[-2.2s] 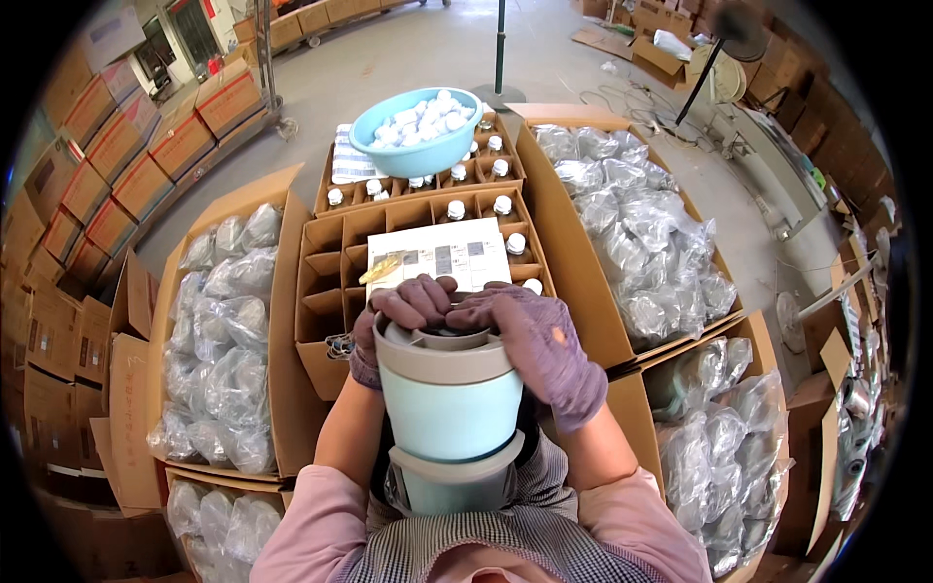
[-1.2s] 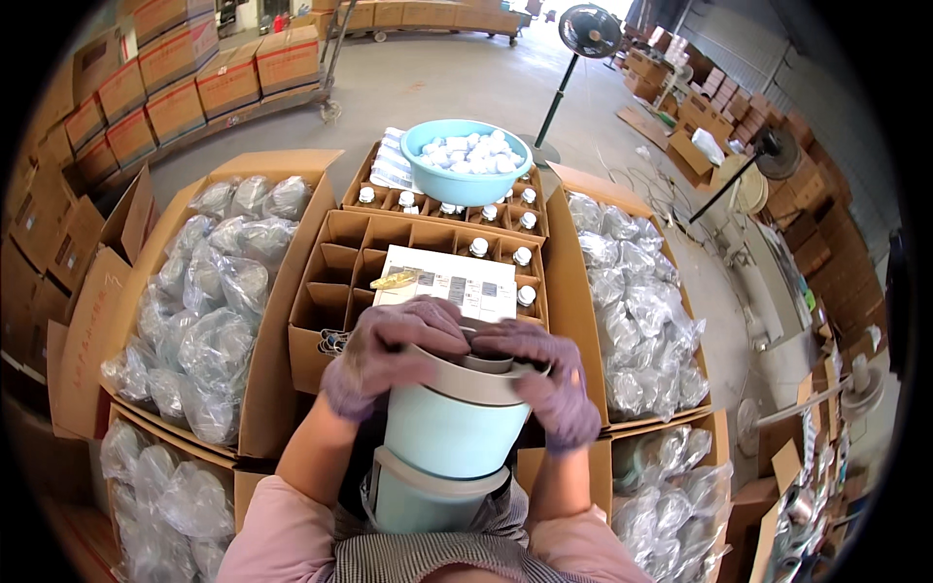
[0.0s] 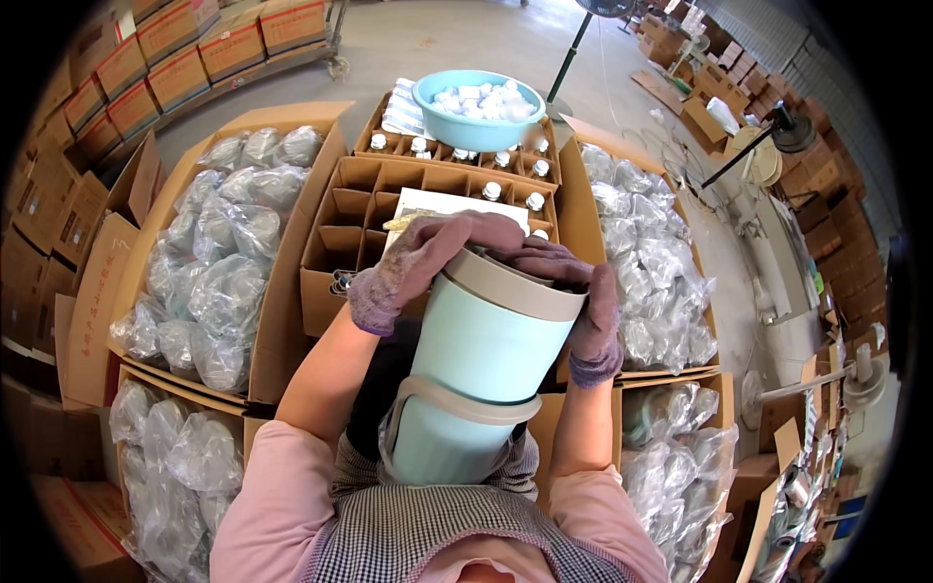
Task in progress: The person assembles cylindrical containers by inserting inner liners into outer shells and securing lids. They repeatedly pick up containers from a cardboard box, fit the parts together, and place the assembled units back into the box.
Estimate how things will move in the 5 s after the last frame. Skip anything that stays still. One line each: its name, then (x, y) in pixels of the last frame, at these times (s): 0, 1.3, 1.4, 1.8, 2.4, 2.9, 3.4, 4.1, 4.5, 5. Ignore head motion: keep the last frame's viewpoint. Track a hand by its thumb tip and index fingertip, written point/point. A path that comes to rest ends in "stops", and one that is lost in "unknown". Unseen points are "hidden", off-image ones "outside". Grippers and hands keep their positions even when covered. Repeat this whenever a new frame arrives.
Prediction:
light blue cylindrical container with grey rim and handle: (474, 372) (474, 389) (479, 386) (484, 401) (481, 408) (487, 412) (505, 411) (501, 404) (506, 408) (499, 391)
round grey screw lid: (518, 267) (495, 299) (504, 288) (510, 316) (506, 300) (519, 306) (537, 308) (526, 309) (539, 309) (522, 294)
left hand: (467, 228)/(510, 234) (440, 293)/(473, 303) (443, 279)/(473, 292) (485, 321)/(501, 306) (504, 359)/(505, 291) (488, 327)/(497, 296) (512, 341)/(530, 307) (527, 342)/(545, 299) (535, 337)/(552, 299) (502, 320)/(494, 282)
right hand: (585, 272)/(525, 264) (527, 330)/(524, 318) (536, 322)/(524, 306) (522, 339)/(524, 323) (481, 376)/(514, 298) (539, 322)/(530, 301) (544, 323)/(542, 307) (546, 289)/(523, 302) (552, 287)/(525, 298) (537, 296)/(530, 290)

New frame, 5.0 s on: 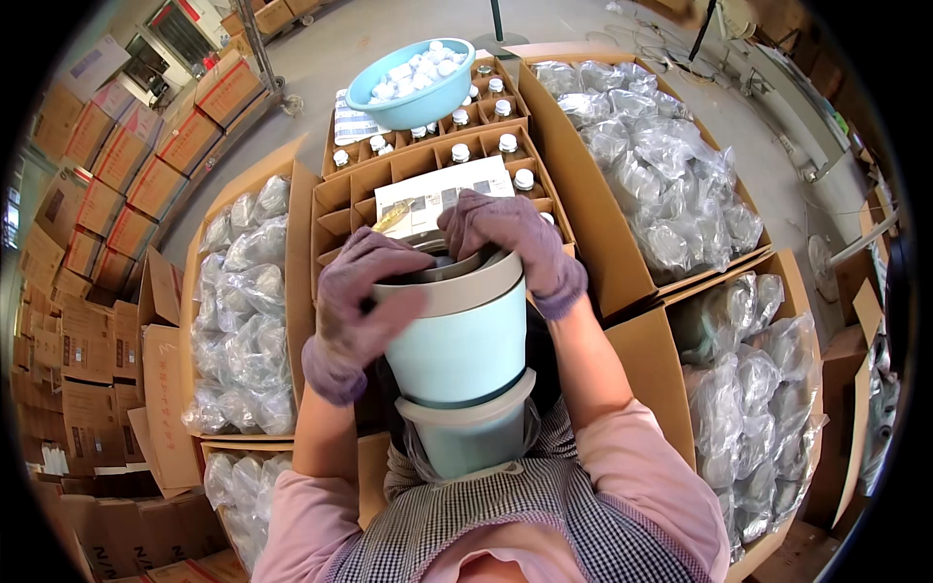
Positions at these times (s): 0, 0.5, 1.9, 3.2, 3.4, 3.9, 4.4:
light blue cylindrical container with grey rim and handle: (461, 372) (464, 381) (434, 380) (448, 370) (444, 373) (454, 353) (427, 401)
round grey screw lid: (449, 262) (464, 273) (420, 272) hidden hidden hidden hidden
clear plastic bag: (469, 458) (469, 458) (469, 458) (469, 458) (469, 458) (459, 438) (385, 378)
left hand: (425, 302)/(419, 262) (460, 319)/(440, 282) (375, 311)/(396, 262) (376, 301)/(368, 275) (328, 199)/(338, 179) (442, 407)/(437, 402) (241, 219)/(241, 184)
right hand: (467, 258)/(466, 252) (483, 238)/(470, 269) (487, 278)/(431, 251) (485, 286)/(467, 217) (470, 322)/(445, 216) (423, 253)/(419, 193) (422, 300)/(421, 259)

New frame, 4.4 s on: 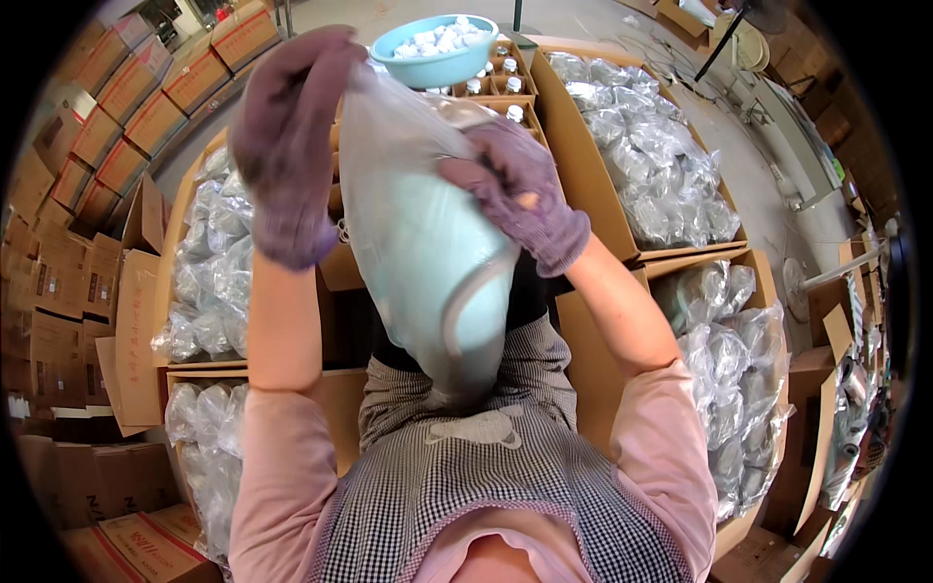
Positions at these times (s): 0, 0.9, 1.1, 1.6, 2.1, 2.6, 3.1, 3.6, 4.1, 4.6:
light blue cylindrical container with grey rim and handle: (445, 270) (291, 296) (317, 474) outside hidden hidden hidden hidden hidden hidden
clear plastic bag: (423, 219) (303, 280) (320, 454) outside hidden hidden hidden hidden hidden hidden
left hand: (324, 69)/(329, 46) (263, 328)/(240, 290) (309, 466)/(286, 460) (415, 559)/(406, 550) (412, 503)/(408, 501) (348, 295)/(350, 294) (326, 396)/(324, 396) (420, 212)/(419, 179) (387, 221)/(383, 196) (368, 226)/(360, 210)
right hand: (452, 181)/(456, 148) (444, 235)/(448, 223) (451, 239)/(444, 226) (457, 229)/(449, 218) (451, 236)/(443, 227) (478, 255)/(468, 243) (529, 258)/(531, 240) (612, 296)/(644, 282) (617, 283)/(632, 283) (618, 221)/(621, 206)

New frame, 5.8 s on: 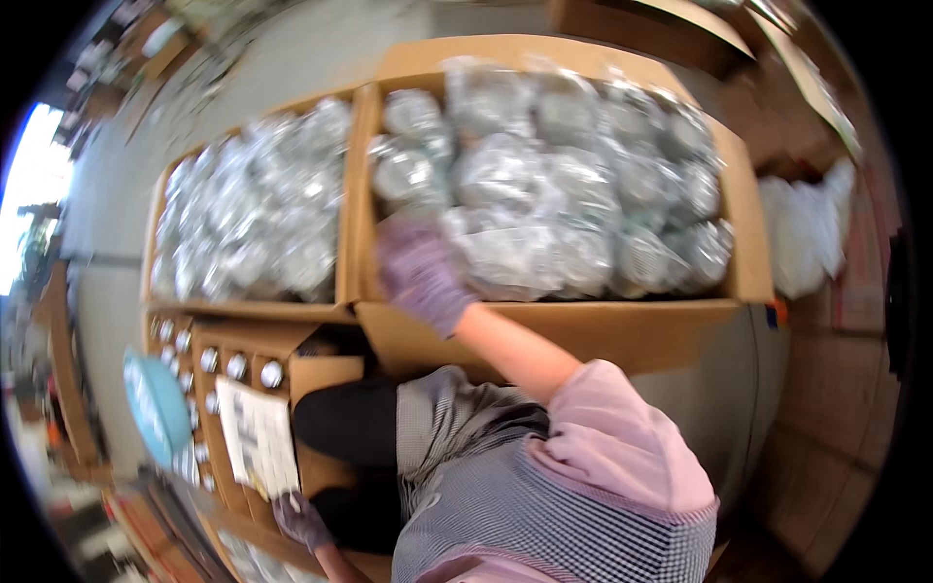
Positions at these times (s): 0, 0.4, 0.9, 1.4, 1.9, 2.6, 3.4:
left hand: (294, 495)/(287, 497) (305, 509)/(297, 510) (315, 532)/(307, 532) (317, 530)/(310, 530) (315, 525)/(308, 525) (311, 521)/(307, 521) (309, 513)/(303, 513)
right hand: (382, 277)/(383, 252) (358, 259)/(354, 229) (305, 278)/(306, 258) (321, 288)/(326, 272) (265, 216)/(275, 183) (333, 142)/(325, 113) (319, 213)/(309, 181)

